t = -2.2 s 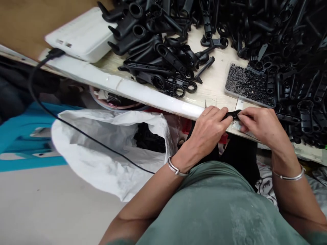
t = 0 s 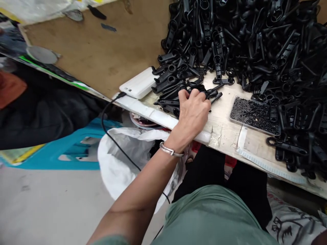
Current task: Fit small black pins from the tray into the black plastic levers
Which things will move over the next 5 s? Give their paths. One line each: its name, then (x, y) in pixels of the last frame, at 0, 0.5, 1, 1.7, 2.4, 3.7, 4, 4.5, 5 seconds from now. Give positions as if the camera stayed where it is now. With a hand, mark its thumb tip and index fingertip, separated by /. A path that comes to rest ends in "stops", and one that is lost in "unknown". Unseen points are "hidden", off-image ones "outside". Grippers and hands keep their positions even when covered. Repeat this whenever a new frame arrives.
left hand: (210, 104)/(207, 112) (213, 100)/(208, 111) (223, 132)/(219, 142) (226, 136)/(225, 139) (237, 113)/(237, 120) (243, 117)/(247, 118) (247, 121)/(247, 126) (246, 127)/(241, 135) (257, 139)/(260, 140)

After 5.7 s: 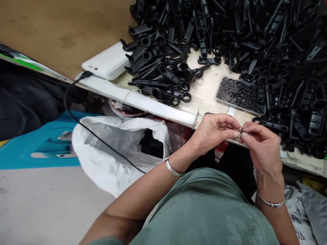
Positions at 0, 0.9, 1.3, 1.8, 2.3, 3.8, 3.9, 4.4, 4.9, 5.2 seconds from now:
black plastic lever: (209, 114) (209, 114) (209, 114) (209, 114) (209, 114) (209, 114) (209, 114) (209, 114) (209, 114) (219, 118)
small black pin: (241, 131) (238, 134) (238, 132) (241, 134) (237, 136) (236, 136) (236, 136) (234, 137) (232, 137) (234, 134)
left hand: (243, 137)/(239, 128) (240, 137)/(237, 134) (235, 133)/(240, 134) (236, 137)/(241, 129) (234, 137)/(239, 127) (234, 139)/(236, 136) (233, 139)/(236, 135) (232, 139)/(236, 136) (228, 140)/(232, 136) (215, 125)/(219, 123)
right hand: (239, 135)/(243, 132) (241, 136)/(237, 135) (241, 135)/(238, 135) (241, 136)/(241, 134) (240, 138)/(237, 139) (240, 138)/(236, 137) (239, 140)/(234, 139) (237, 141)/(232, 140) (235, 139)/(231, 141) (237, 136)/(234, 139)

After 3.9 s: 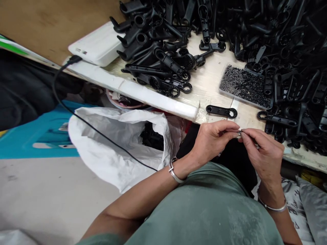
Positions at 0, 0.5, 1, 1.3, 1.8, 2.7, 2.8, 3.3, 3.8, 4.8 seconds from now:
black plastic lever: (221, 111) (221, 111) (221, 111) (224, 112) (226, 117) (234, 117) (234, 117) (235, 117) (231, 118) (231, 117)
small black pin: (240, 131) (238, 132) (235, 131) (238, 129) (241, 120) (240, 120) (241, 120) (240, 119) (238, 119) hidden
left hand: (237, 134)/(241, 130) (235, 134)/(240, 131) (232, 135)/(236, 131) (218, 119)/(222, 117) (220, 121)/(219, 124) (227, 113)/(231, 119) (227, 113)/(231, 119) (231, 114)/(232, 119) (225, 122)/(228, 121) (224, 120)/(228, 119)
right hand: (243, 135)/(238, 134) (241, 137)/(236, 135) (238, 135)/(234, 136) (241, 131)/(237, 134) (244, 121)/(240, 124) (244, 121)/(239, 124) (244, 121)/(239, 124) (243, 121)/(237, 124) (242, 121)/(237, 123) (235, 121)/(235, 127)

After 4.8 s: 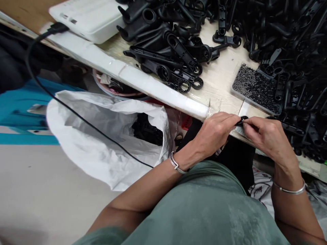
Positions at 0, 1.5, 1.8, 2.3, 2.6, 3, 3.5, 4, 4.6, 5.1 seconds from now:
black plastic lever: (241, 120) (237, 121) (237, 121) (234, 126) (239, 120) (244, 122) (241, 120) hidden hidden hidden
black plastic lever: (185, 78) (185, 78) (185, 78) (185, 78) (185, 78) (185, 78) (185, 78) (185, 78) (193, 83) (199, 83)
left hand: (235, 123)/(240, 122) (232, 125)/(240, 126) (233, 126)/(238, 127) (230, 124)/(237, 126) (236, 125)/(239, 126) (242, 129)/(244, 131) (240, 130)/(245, 132) (229, 115)/(236, 115) (192, 79)/(193, 81) (193, 83)/(192, 91)
right hand: (246, 125)/(243, 130) (249, 123)/(247, 131) (252, 124)/(247, 129) (243, 123)/(238, 128) (253, 124)/(255, 113) (248, 123)/(251, 114) (244, 124)/(246, 109) unknown

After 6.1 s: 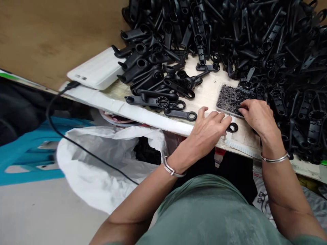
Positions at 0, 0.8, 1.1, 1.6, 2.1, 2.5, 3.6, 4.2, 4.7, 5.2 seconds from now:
left hand: (223, 127)/(228, 125) (220, 130)/(223, 128) (220, 129)/(223, 128) (219, 129)/(223, 128) (220, 130)/(223, 128) (225, 127)/(224, 126) (224, 96)/(227, 103) (232, 99)/(237, 100) (249, 124)/(241, 115) (244, 127)/(238, 118)
right hand: (241, 110)/(239, 109) (243, 124)/(239, 122) (234, 131)/(231, 131) (234, 131)/(233, 132) (235, 133)/(233, 133) (247, 132)/(248, 131) (244, 138)/(241, 137) (247, 132)/(247, 130) (246, 125)/(248, 122) (240, 128)/(243, 126)

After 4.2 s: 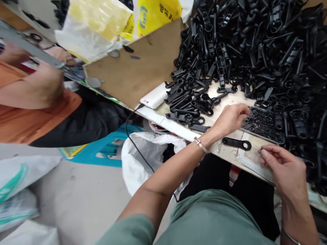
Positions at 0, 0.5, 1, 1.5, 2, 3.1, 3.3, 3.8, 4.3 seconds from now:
small black pin: hidden (256, 139) (252, 141) (252, 145) (251, 146) (248, 146) (246, 146) hidden hidden
left hand: (245, 116)/(250, 117) (258, 142)/(251, 132) (253, 145)/(249, 135) (249, 148)/(249, 138) (248, 148)/(250, 141) (230, 149)/(230, 153) (230, 150)/(230, 155) (230, 149)/(232, 154) (234, 153)/(239, 151)
right hand: (260, 150)/(262, 148) (256, 142)/(259, 139) (251, 145)/(254, 143) (254, 149)/(252, 145) (253, 149)/(249, 147) (251, 148)/(247, 150) (248, 148)/(246, 148) (247, 147)/(246, 152) (249, 146)/(251, 152)

